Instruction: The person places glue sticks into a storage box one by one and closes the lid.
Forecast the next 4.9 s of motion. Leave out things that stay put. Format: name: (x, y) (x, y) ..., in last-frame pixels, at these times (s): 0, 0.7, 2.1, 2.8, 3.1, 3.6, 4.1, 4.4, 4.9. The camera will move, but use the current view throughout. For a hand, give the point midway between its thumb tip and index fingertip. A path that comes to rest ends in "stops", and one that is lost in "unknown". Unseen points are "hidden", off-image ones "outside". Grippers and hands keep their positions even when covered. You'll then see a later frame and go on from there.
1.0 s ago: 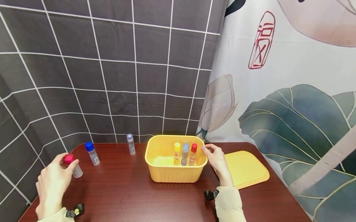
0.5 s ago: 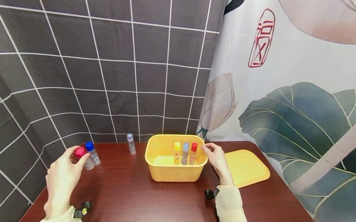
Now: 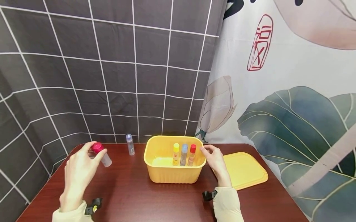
glue stick with pinkish-red cap: (102, 155) (134, 138) (166, 150) (169, 155) stops
left hand: (102, 147) (137, 131) (170, 147) (172, 151) (173, 151) (175, 151) (174, 146) (166, 139) (146, 134)

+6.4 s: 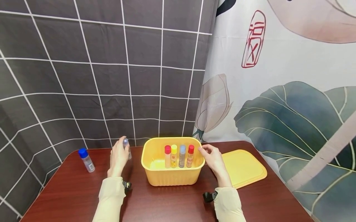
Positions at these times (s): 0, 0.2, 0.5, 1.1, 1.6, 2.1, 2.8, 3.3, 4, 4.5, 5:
glue stick with pale lavender cap: (127, 149) (128, 150) (127, 149) (128, 141) (133, 139) (144, 140) (155, 149) (157, 152) (160, 157) stops
left hand: (127, 141) (128, 142) (127, 142) (127, 134) (132, 132) (146, 135) (158, 141) (161, 146) (165, 151) (165, 151) (167, 152)

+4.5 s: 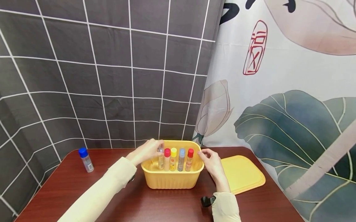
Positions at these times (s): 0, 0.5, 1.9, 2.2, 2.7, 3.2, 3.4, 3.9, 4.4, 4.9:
left hand: (165, 153) (167, 155) (134, 140) (119, 140) (101, 147) (95, 151) (92, 151) (88, 153) stops

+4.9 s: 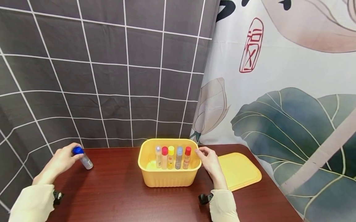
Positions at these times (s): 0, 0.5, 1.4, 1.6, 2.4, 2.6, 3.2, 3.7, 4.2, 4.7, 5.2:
glue stick with dark blue cap: (83, 158) (87, 154) (113, 141) (118, 138) (136, 135) (140, 135) (146, 148) (149, 155) (151, 156) stops
left hand: (83, 154) (87, 149) (113, 136) (118, 134) (138, 130) (142, 131) (150, 144) (153, 151) (154, 153) stops

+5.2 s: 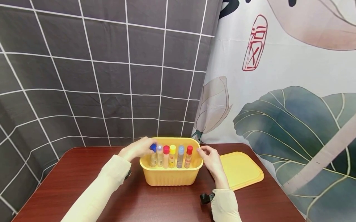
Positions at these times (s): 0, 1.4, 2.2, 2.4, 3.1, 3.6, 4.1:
left hand: (158, 152) (153, 143) (146, 151) stops
right hand: (200, 150) (200, 150) (200, 150) (200, 150) (200, 149) (216, 152) (233, 159)

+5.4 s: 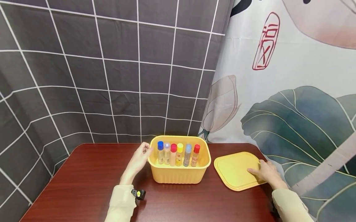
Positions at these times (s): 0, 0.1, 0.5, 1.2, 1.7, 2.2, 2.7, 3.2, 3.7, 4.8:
yellow plastic box lid: (243, 171) (242, 171) (243, 171) (243, 171) (247, 168) (258, 159) (263, 141) (235, 131) (208, 136) (183, 153)
left hand: (154, 150) (154, 150) (154, 150) (154, 150) (154, 150) (154, 150) (153, 150) (153, 150) (154, 150) (150, 140)
right hand: (258, 166) (258, 167) (259, 169) (260, 173) (267, 167) (280, 159) (284, 149) (255, 146) (231, 154) (209, 165)

